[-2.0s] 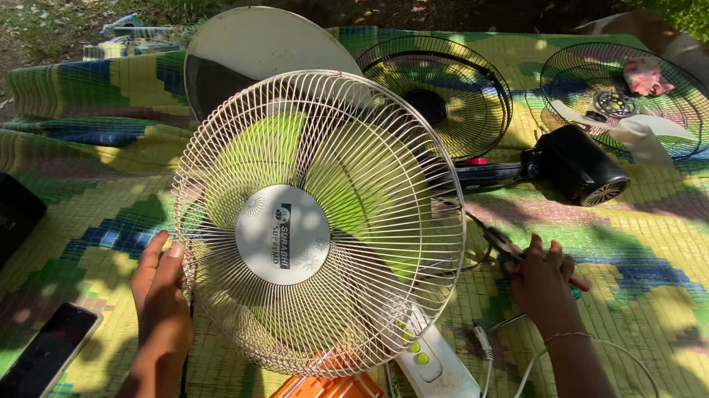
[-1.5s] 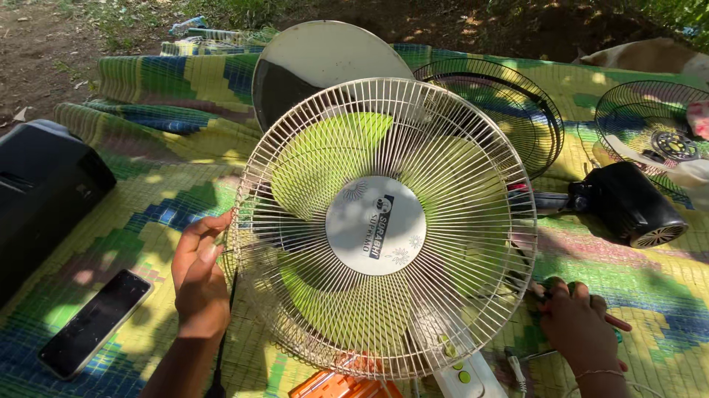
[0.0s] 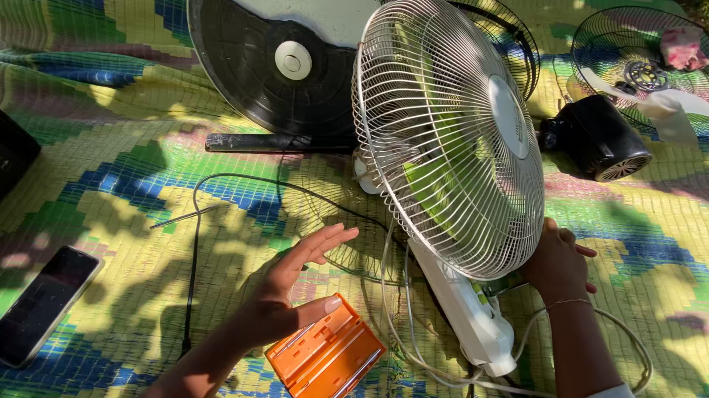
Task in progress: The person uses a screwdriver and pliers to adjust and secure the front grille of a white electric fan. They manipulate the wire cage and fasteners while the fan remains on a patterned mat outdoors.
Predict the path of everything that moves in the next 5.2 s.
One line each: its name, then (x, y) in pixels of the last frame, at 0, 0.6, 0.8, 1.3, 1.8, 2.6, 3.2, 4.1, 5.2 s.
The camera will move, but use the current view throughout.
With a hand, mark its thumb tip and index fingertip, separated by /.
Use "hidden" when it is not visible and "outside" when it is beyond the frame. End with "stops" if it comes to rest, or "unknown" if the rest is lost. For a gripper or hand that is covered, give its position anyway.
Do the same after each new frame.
white electric fan with green blades: (445, 160) (477, 163) (483, 160) (509, 157) (503, 146) (426, 184) (359, 194) (342, 167) (455, 171)
red-handled pliers: (554, 245) (557, 243) (558, 243) (556, 243) (556, 244) (554, 249) (539, 241) (530, 237) (476, 287)
left hand: (335, 305)/(339, 227) (434, 246)/(520, 205) (433, 244)/(522, 209) (476, 200)/(559, 158) (453, 57)/(499, 19) (324, 244)/(361, 226) (184, 223)/(242, 206) (263, 111)/(291, 119) (537, 100)/(556, 52)
right hand: (515, 252)/(537, 224) (518, 250)/(528, 237) (516, 249)/(527, 237) (516, 251)/(526, 239) (521, 248)/(525, 228) (531, 257)/(527, 229) (540, 249)/(538, 240) (524, 244)/(530, 235) (439, 284)/(440, 276)

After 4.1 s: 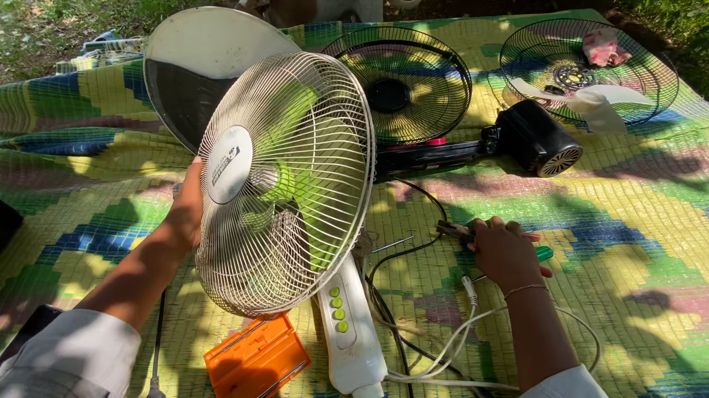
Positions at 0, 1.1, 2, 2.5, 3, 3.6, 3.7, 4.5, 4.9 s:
white electric fan with green blades: (290, 197) (382, 184) (336, 188) (353, 201) (352, 196) (361, 194) (359, 192) (351, 206) (361, 205)
red-handled pliers: (479, 234) (432, 292) (357, 329) (508, 316) (627, 202) (662, 222) (662, 222) (653, 307) (648, 364)
left hand: (199, 158)/(233, 160) (430, 111)/(437, 68) (213, 222)/(208, 185) (226, 229)/(230, 211) (228, 232)/(227, 206) (226, 210)/(225, 199) (206, 203)/(215, 185) (245, 310)/(270, 303) (269, 314)/(256, 284)
right hand: (473, 243)/(479, 233) (395, 294)/(397, 286) (380, 339)/(369, 331) (515, 331)/(501, 322) (627, 202)/(628, 199) (646, 230)/(666, 213) (648, 235)/(677, 213) (662, 275)/(668, 232) (617, 394)/(623, 332)

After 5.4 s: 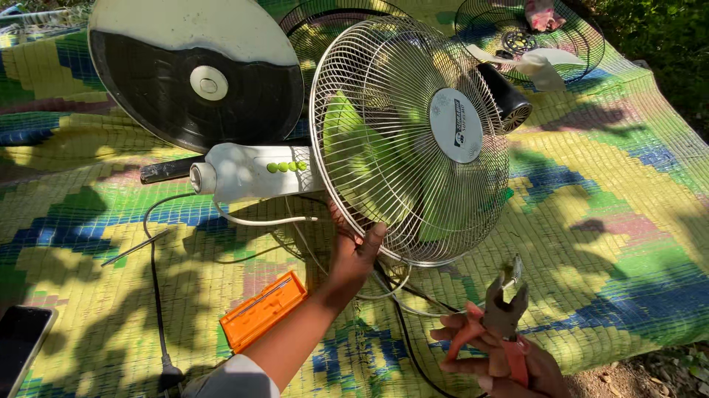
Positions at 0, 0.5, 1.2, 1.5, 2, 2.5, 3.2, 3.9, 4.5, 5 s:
white electric fan with green blades: (393, 149) (386, 113) (376, 112) (360, 104) (380, 105) (389, 106) (382, 102) (371, 102) (353, 100) (347, 96)
red-handled pliers: (498, 324) (447, 278) (415, 229) (420, 243) (523, 207) (471, 222) (415, 226) (412, 224) (402, 239) (397, 237)
left hand: (385, 225)/(344, 183) (386, 143)/(349, 118) (380, 160)/(357, 127) (375, 148)/(310, 107) (408, 199)/(406, 191) (404, 192)/(402, 202) (373, 187)/(406, 168) (393, 222)/(389, 137) (338, 231)/(354, 129) (334, 216)/(369, 123)
right hand: (502, 337)/(464, 301) (447, 311)/(435, 265) (427, 251)/(392, 231) (434, 264)/(399, 249) (518, 243)/(498, 198) (471, 248)/(441, 216) (434, 246)/(390, 236) (421, 230)/(395, 263) (407, 261)/(407, 237) (395, 256)/(395, 245)

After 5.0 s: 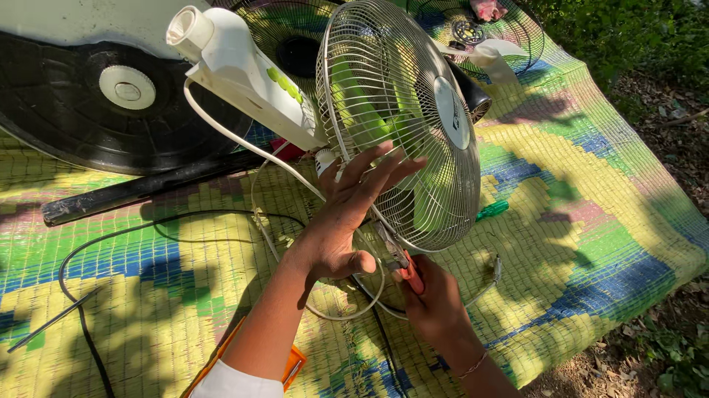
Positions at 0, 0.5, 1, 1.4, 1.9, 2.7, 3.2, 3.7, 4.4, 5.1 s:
white electric fan with green blades: (379, 124) (413, 144) (455, 121) (459, 132) (467, 133) (469, 133) (468, 131) (470, 133) (467, 134) (465, 141)
red-handled pliers: (403, 263) (476, 271) (639, 265) (505, 260) (497, 247) (486, 234) (504, 236) (517, 251) (550, 293) (475, 284)
left hand: (375, 272)/(398, 153) (480, 192)/(469, 153) (552, 133)/(510, 118) (543, 142)/(516, 125) (547, 143)/(527, 123) (541, 145)/(523, 124) (536, 142)/(521, 122) (530, 143)/(516, 122) (509, 150)/(504, 132) (499, 158)/(499, 137)
right hand: (403, 284)/(401, 271) (467, 279)/(466, 265) (609, 253)/(603, 251) (501, 267)/(467, 280) (507, 260)/(466, 241) (486, 241)/(462, 226) (516, 251)/(463, 264) (508, 256)/(496, 287) (545, 293)/(512, 297) (489, 298)/(436, 278)

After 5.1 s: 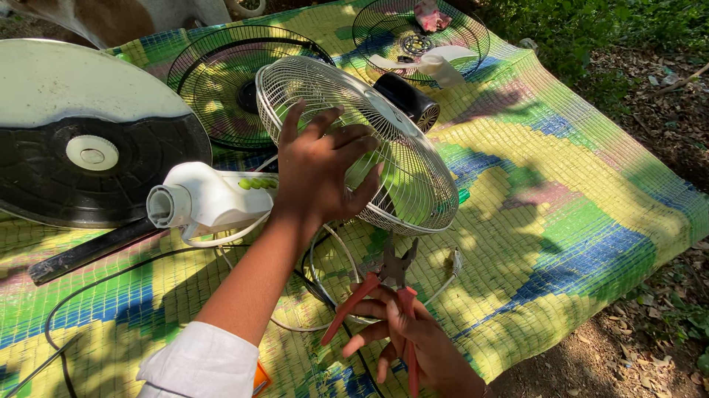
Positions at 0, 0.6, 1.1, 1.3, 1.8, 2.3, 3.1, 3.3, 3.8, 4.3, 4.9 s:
white electric fan with green blades: (341, 155) (341, 156) (339, 156) (338, 144) (334, 154) (320, 170) (299, 199) (291, 197) (286, 193) (283, 193) (267, 194)
red-handled pliers: (389, 290) (386, 285) (389, 285) (434, 307) (475, 293) (519, 291) (423, 189) (417, 201) (414, 199) (409, 199) (420, 213)
left hand: (376, 166)/(374, 146) (376, 169)/(373, 147) (373, 170)/(373, 151) (366, 150)/(363, 134) (343, 151)/(341, 133) (258, 161)/(243, 122) (155, 240)/(144, 203) (144, 234)/(114, 204) (337, 328)/(339, 256) (319, 308)/(304, 228) (308, 307)/(304, 219)
right hand: (393, 301)/(359, 288) (398, 288)/(360, 291) (376, 293)/(374, 314) (383, 323)/(378, 353) (498, 300)/(442, 277) (519, 295)/(505, 258) (423, 183)/(403, 180) (420, 184)/(403, 179) (415, 185)/(397, 168) (405, 199)/(394, 177) (428, 203)/(407, 204)

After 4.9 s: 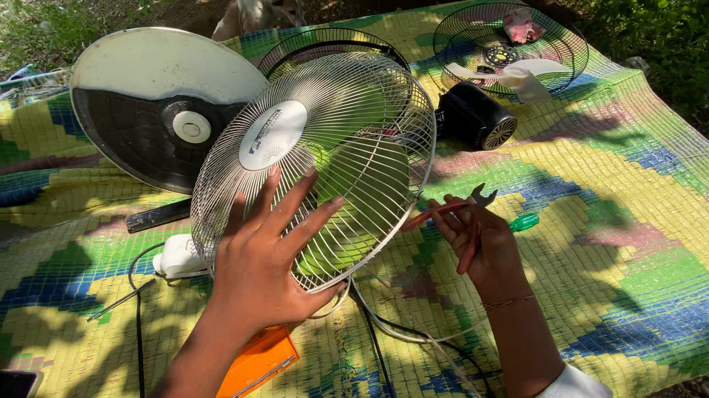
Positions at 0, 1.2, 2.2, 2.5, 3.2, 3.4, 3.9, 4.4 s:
white electric fan with green blades: (312, 177) (292, 164) (286, 157) stops
red-handled pliers: (468, 216) (408, 231) (344, 225) (346, 221) (348, 218) (345, 220) (341, 224) (372, 235)
left hand: (340, 288)/(342, 204) (254, 259)/(237, 164) (243, 257)/(228, 166) (243, 261)/(228, 166) (246, 263)/(230, 166) (245, 264)/(230, 168) stops
right hand: (478, 206)/(454, 205) (414, 278)/(388, 226) (363, 243)/(328, 239) (352, 229)/(329, 240) (379, 227)/(355, 237) (372, 222)/(333, 235) (357, 241)/(319, 254) (390, 235)/(365, 258)

